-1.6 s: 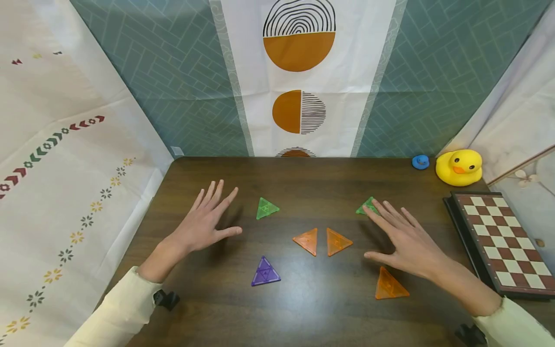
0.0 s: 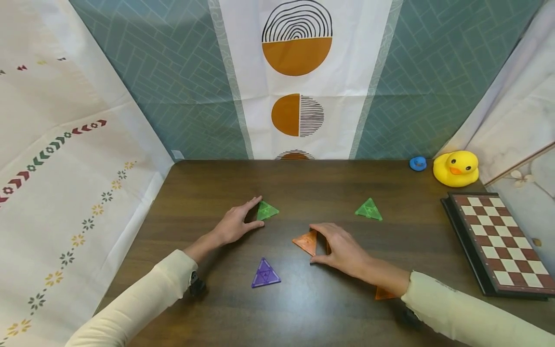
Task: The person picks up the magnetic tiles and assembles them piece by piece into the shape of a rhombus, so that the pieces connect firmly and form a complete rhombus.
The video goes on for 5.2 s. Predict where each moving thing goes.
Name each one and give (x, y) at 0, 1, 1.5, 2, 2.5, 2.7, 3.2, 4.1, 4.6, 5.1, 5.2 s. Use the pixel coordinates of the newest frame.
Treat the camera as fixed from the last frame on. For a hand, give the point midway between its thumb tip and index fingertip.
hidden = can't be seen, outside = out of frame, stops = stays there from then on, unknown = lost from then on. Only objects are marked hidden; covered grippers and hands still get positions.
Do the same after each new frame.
green triangular magnetic tile: (266, 210) (267, 211) (266, 211) (264, 212) (269, 213) (275, 215) (286, 221) (291, 228) stops
left hand: (259, 210) (261, 211) (260, 210) (258, 207) (263, 207) (269, 208) (281, 216) (287, 224) (289, 228) (286, 227) (283, 226)

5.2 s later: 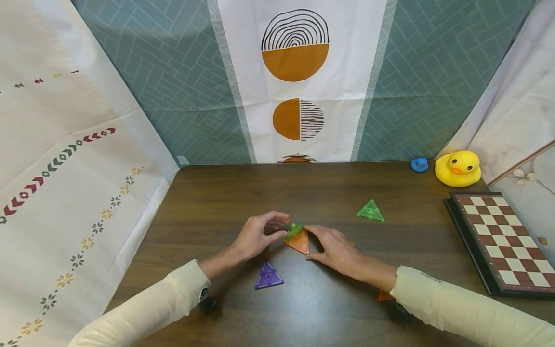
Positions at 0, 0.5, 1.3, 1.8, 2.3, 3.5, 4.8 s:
purple triangular magnetic tile: (269, 278) (269, 278) (269, 278) (269, 280) (266, 273) (287, 254) (297, 248)
left hand: (285, 228) (270, 245) (262, 277) (263, 278) (261, 266) (279, 252) (290, 245)

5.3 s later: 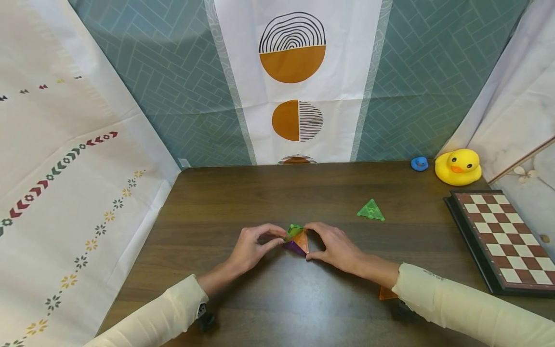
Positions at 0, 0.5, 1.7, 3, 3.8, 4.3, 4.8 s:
left hand: (282, 239) (285, 236) (290, 240) (288, 236) (306, 226) (334, 256) (338, 262)
right hand: (302, 243) (294, 245) (295, 243) (307, 236) (355, 212) (367, 207) (369, 205)

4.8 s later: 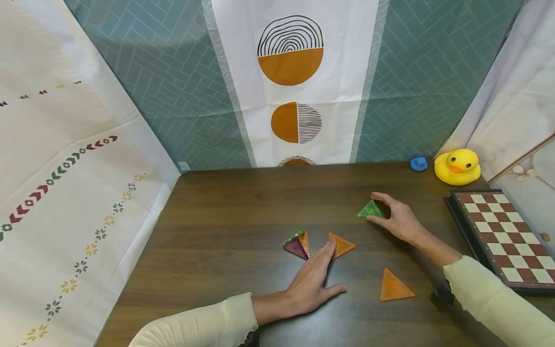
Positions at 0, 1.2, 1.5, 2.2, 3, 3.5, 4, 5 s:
green triangular magnetic tile: (370, 210) (370, 211) (369, 212) (364, 214) (350, 226) (345, 230) stops
right hand: (368, 206) (369, 209) (370, 205) (365, 208) (349, 222) (345, 227) (343, 232) (349, 238)

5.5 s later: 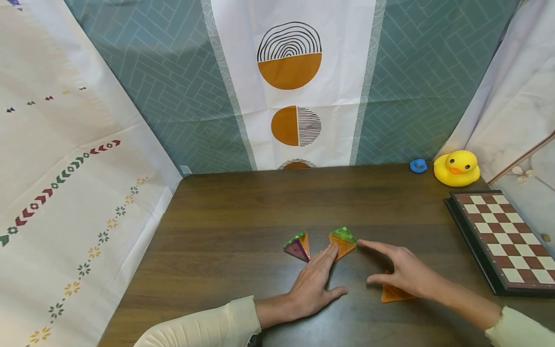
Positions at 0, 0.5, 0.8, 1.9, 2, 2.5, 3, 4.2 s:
orange triangular magnetic tile: (394, 293) (394, 293) (392, 287) (393, 285) (392, 282) (389, 280) (385, 280) (351, 259)
right hand: (361, 261) (374, 274) (380, 278) (385, 285) (386, 283) (386, 272) (385, 275) (351, 258)

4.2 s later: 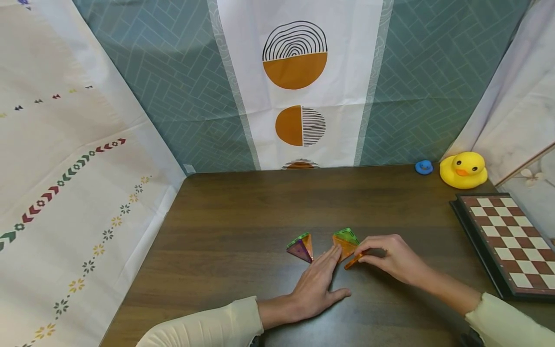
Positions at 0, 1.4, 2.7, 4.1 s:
orange triangular magnetic tile: (355, 260) (349, 253) (352, 251) (348, 249)
left hand: (344, 270) (345, 264) (349, 253) (348, 252)
right hand: (355, 260) (359, 236) (344, 244) (343, 244)

